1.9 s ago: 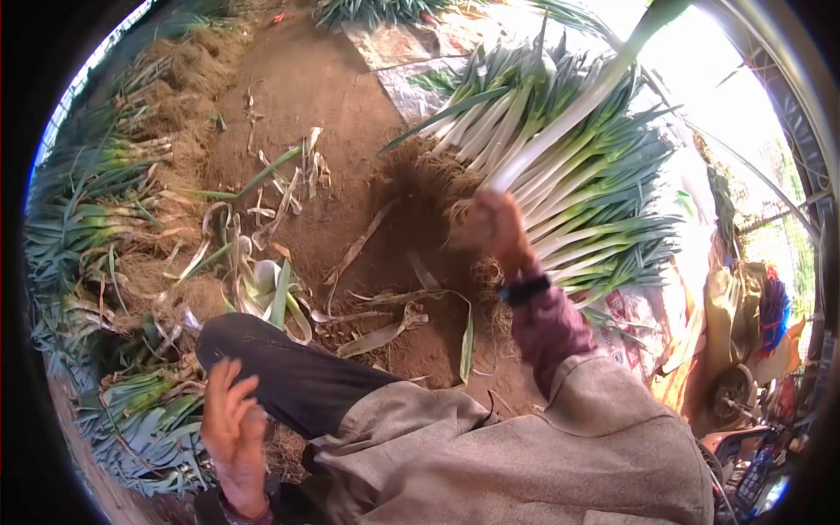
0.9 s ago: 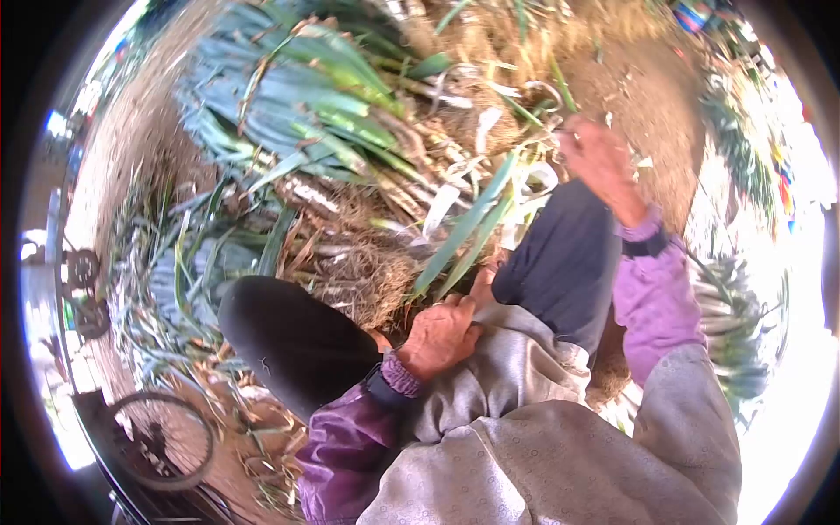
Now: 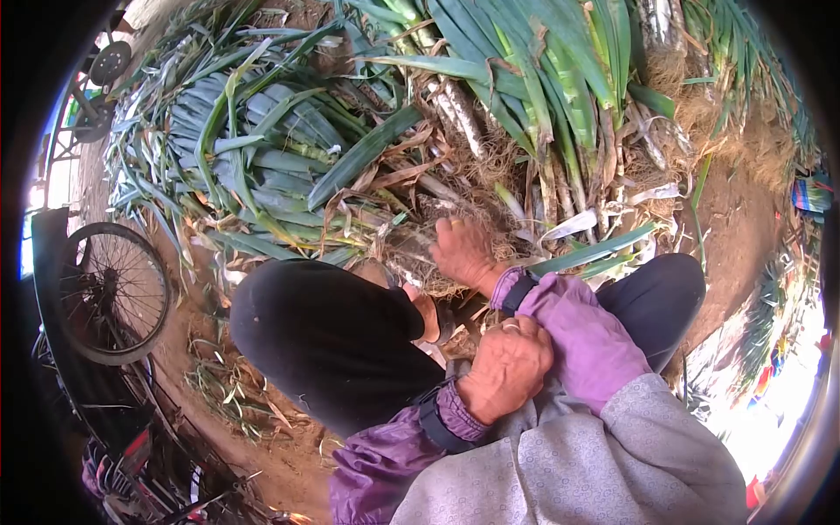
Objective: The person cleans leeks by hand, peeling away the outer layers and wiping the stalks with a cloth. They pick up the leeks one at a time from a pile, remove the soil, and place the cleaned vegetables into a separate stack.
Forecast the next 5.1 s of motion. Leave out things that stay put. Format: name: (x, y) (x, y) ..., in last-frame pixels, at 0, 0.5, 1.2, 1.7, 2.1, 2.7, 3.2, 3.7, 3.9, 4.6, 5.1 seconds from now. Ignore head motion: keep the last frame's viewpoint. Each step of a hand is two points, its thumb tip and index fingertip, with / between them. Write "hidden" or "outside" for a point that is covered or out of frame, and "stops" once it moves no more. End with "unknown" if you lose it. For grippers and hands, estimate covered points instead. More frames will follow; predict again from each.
leek with curved white stalk: hidden hidden (368, 204) (393, 206) (378, 191) (384, 230) (407, 252) (679, 285) (737, 360) hidden (806, 323)
left hand: (528, 359)/(530, 339) (521, 326)/(513, 299) (399, 241)/(407, 242) (401, 242)/(403, 242) (396, 243)/(394, 233) (421, 237)/(420, 242) (504, 273)/(516, 260) (571, 320)/(561, 328) (581, 354)/(573, 333) unknown
right hand: (440, 248)/(446, 229) (491, 271)/(506, 276) (515, 213)/(494, 217) (512, 223)/(514, 235) (531, 213)/(538, 222) (558, 295)/(569, 304) (607, 321)/(610, 287) (816, 345)/(810, 332) unknown

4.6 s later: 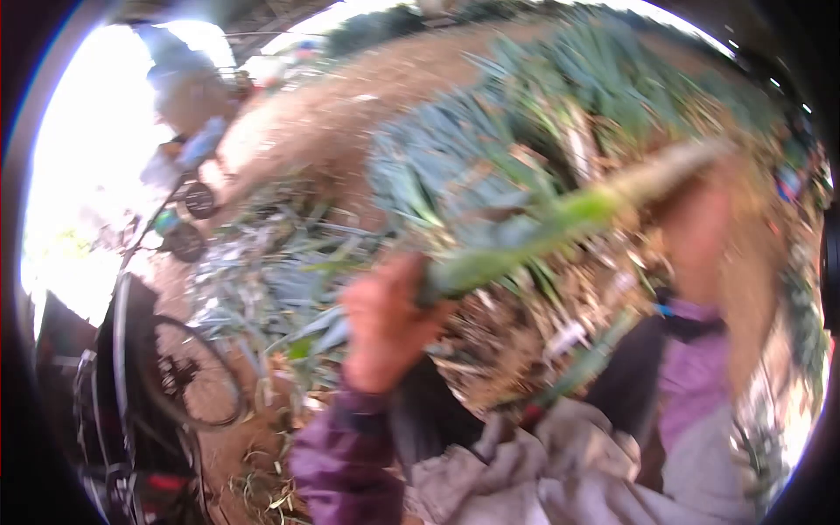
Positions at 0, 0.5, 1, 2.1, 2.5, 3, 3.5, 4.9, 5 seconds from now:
leek with curved white stalk: (591, 206) (519, 238) (435, 263) (437, 325) (459, 335) (495, 367) (443, 339) (460, 382) (465, 383)
peeled leek leaf with dirty sheath: hidden hidden (535, 370) (559, 293) (519, 337) (519, 337) (519, 337) hidden hidden
peeled leek leaf with white sheath: hidden hidden hidden (463, 381) (460, 391) (493, 431) (472, 406) (528, 339) (528, 339)
left hand: (440, 301)/(423, 263) (447, 344)/(437, 318) (418, 328)/(400, 321) (420, 412)/(416, 406) (438, 413)/(429, 411) (444, 424)/(462, 431) (447, 400)/(442, 388) (459, 439)/(445, 432) (462, 444)/(447, 435)
right hand: (730, 159)/(682, 140) (509, 257)/(499, 254) (568, 218)/(551, 236) (589, 277)/(600, 278) (520, 309)/(531, 324) (488, 401)/(455, 372) (441, 376)/(451, 383) (538, 257)/(565, 251) (522, 260)/(551, 246)

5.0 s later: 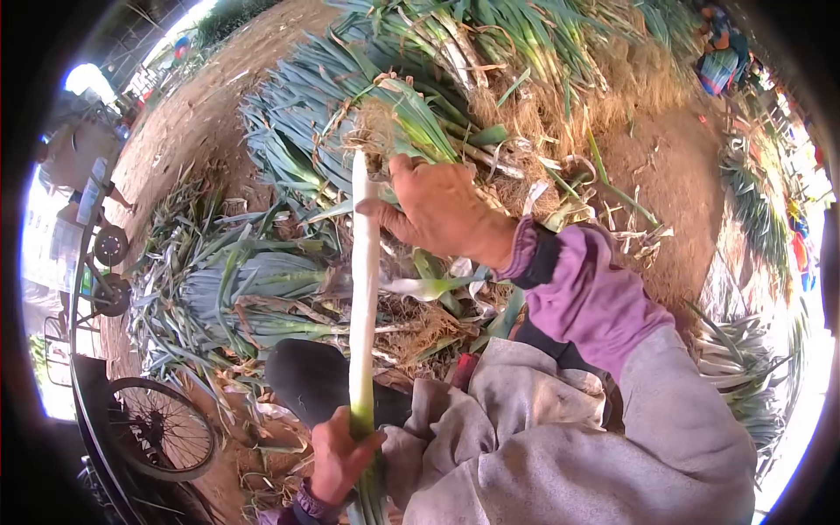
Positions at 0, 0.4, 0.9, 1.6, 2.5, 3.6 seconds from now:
leek with curved white stalk: (361, 367) (373, 381) (371, 375) (381, 361) (336, 364) (350, 372)
left hand: (380, 437)/(361, 431) (382, 454)/(366, 445) (373, 443)/(394, 422) (399, 430)/(393, 402) (354, 431)/(356, 415) (370, 446)/(357, 426)
right hand: (366, 209)/(408, 179) (470, 105)/(485, 121) (402, 163)/(396, 187) (406, 159)/(383, 172) (379, 257)/(396, 268) (406, 233)/(418, 235)

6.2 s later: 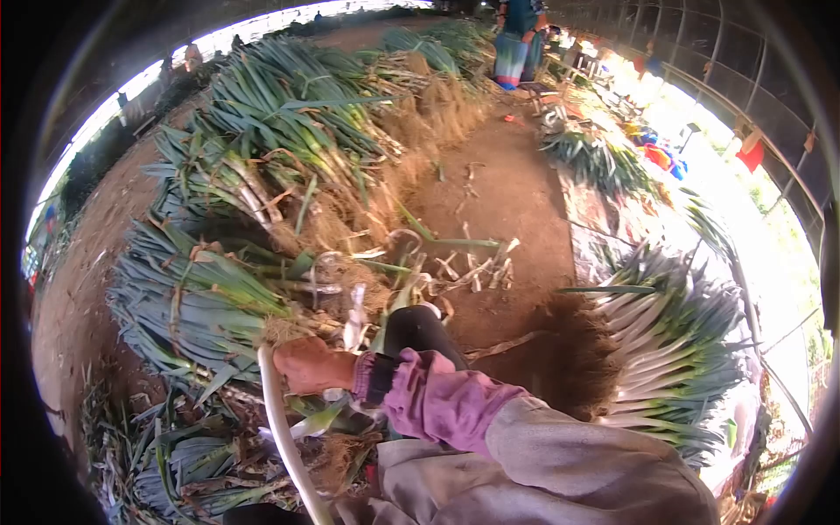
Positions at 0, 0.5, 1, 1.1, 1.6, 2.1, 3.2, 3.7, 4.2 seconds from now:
leek with curved white stalk: hidden hidden (323, 508) outside outside (287, 505) (315, 518) hidden hidden

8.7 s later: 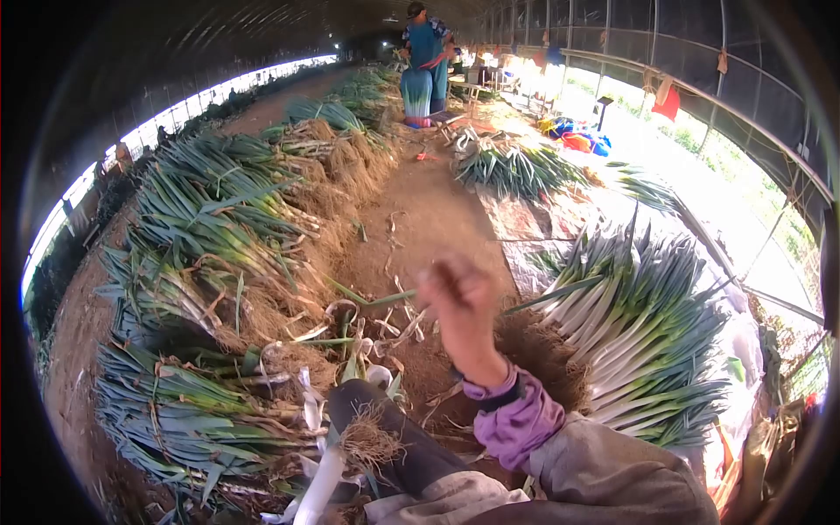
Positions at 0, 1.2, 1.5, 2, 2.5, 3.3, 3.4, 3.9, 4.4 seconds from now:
leek with curved white stalk: hidden hidden hidden hidden outside (207, 481) (200, 423) (191, 412) (211, 442)

